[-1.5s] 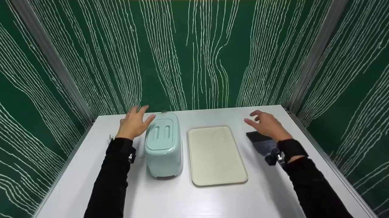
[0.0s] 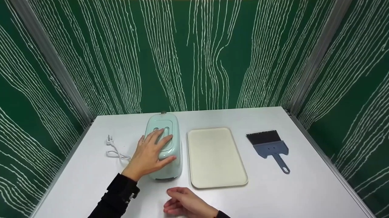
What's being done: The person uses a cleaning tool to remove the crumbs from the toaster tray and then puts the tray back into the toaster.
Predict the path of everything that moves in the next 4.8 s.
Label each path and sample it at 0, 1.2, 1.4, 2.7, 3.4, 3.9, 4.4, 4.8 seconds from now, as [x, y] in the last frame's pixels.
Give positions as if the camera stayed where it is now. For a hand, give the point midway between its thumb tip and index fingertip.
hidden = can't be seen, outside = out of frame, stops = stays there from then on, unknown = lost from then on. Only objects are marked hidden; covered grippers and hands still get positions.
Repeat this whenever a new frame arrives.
left hand: [182, 145] [182, 145] [182, 145] [174, 153] stops
right hand: [174, 191] [172, 179] [171, 179] [171, 180] [173, 178] [172, 181] [173, 183] [173, 187]

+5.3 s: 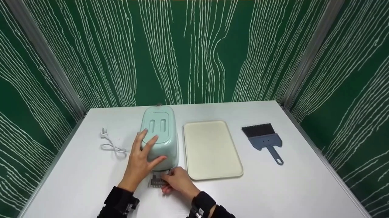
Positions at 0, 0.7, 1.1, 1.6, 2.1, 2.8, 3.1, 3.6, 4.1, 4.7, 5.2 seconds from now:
metal crumb tray with gray handle: [159, 179] [159, 181] [159, 181] [160, 182] [161, 184] [161, 187] [162, 188] [162, 190] [163, 192] [165, 193] [168, 194]
yellow crumbs: hidden hidden hidden hidden hidden [163, 173] [163, 174] [163, 176] [164, 178] [165, 182] [169, 183]
right hand: [170, 177] [170, 179] [169, 182] [171, 185] [171, 190] [172, 195] [172, 197] [172, 201] [175, 204] [179, 210] [180, 211]

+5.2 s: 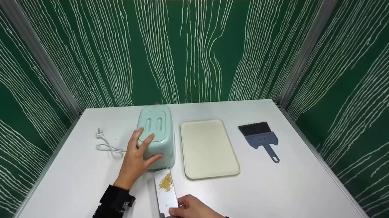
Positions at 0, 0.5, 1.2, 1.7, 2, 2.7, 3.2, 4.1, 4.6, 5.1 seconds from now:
metal crumb tray with gray handle: [166, 193] [178, 184] [193, 161] [203, 148] [204, 142] [202, 140] [201, 141] [200, 143] stops
yellow crumbs: [166, 182] [178, 170] [195, 149] [206, 136] [208, 132] [206, 130] [206, 132] [206, 134] [204, 134] [203, 136]
left hand: [166, 145] [166, 144] [176, 138] [190, 143] [195, 144] [205, 146] [206, 146] [205, 149] [203, 148] [202, 149]
right hand: [178, 210] [187, 199] [200, 176] [208, 161] [208, 154] [205, 151] [203, 152] [204, 154] [223, 147] [261, 141]

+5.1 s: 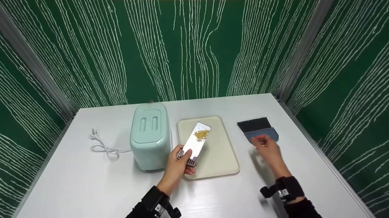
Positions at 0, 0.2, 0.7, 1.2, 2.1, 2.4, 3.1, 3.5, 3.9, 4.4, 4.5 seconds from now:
metal crumb tray with gray handle: [195, 144] [194, 144] [193, 145] [194, 146] [194, 147] [194, 147] [189, 152] [189, 151] [192, 149] [194, 147] [194, 147]
blue hand brush with black bristles: [259, 133] [259, 133] [260, 134] [263, 137] [250, 131] [235, 131] [215, 135] [216, 136] [218, 134] [225, 132] [225, 132]
right hand: [261, 138] [275, 139] [280, 149] [285, 148] [273, 141] [260, 139] [240, 141] [237, 142] [240, 141] [245, 139] [246, 139]

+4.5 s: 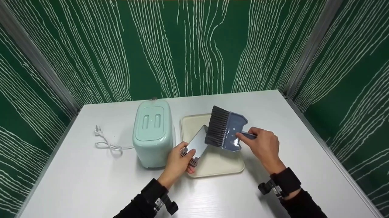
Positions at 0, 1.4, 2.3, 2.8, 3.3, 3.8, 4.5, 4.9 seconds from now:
metal crumb tray with gray handle: [198, 145] [198, 145] [193, 153] [198, 146] stops
blue hand brush with black bristles: [230, 130] [231, 122] [217, 134] [225, 128] [235, 123] [227, 124] [228, 125] [233, 124]
right hand: [251, 137] [252, 132] [238, 141] [246, 137] [255, 133] [248, 135] [249, 135] [253, 133]

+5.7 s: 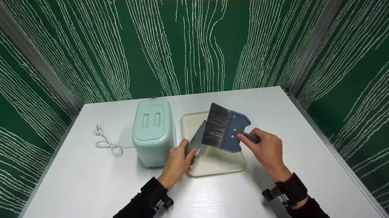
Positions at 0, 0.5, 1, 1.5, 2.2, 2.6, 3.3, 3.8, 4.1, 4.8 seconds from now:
metal crumb tray with gray handle: [197, 140] [196, 143] [202, 143] [202, 143] [204, 143] [201, 141] [204, 135] [207, 136] [204, 137] [203, 139]
blue hand brush with black bristles: [229, 130] [226, 134] [235, 127] [240, 123] [236, 127] [238, 132] [222, 165] [222, 164] [224, 156] [234, 146]
right hand: [253, 139] [248, 143] [257, 137] [261, 133] [259, 136] [261, 140] [248, 160] [248, 159] [250, 154] [256, 148]

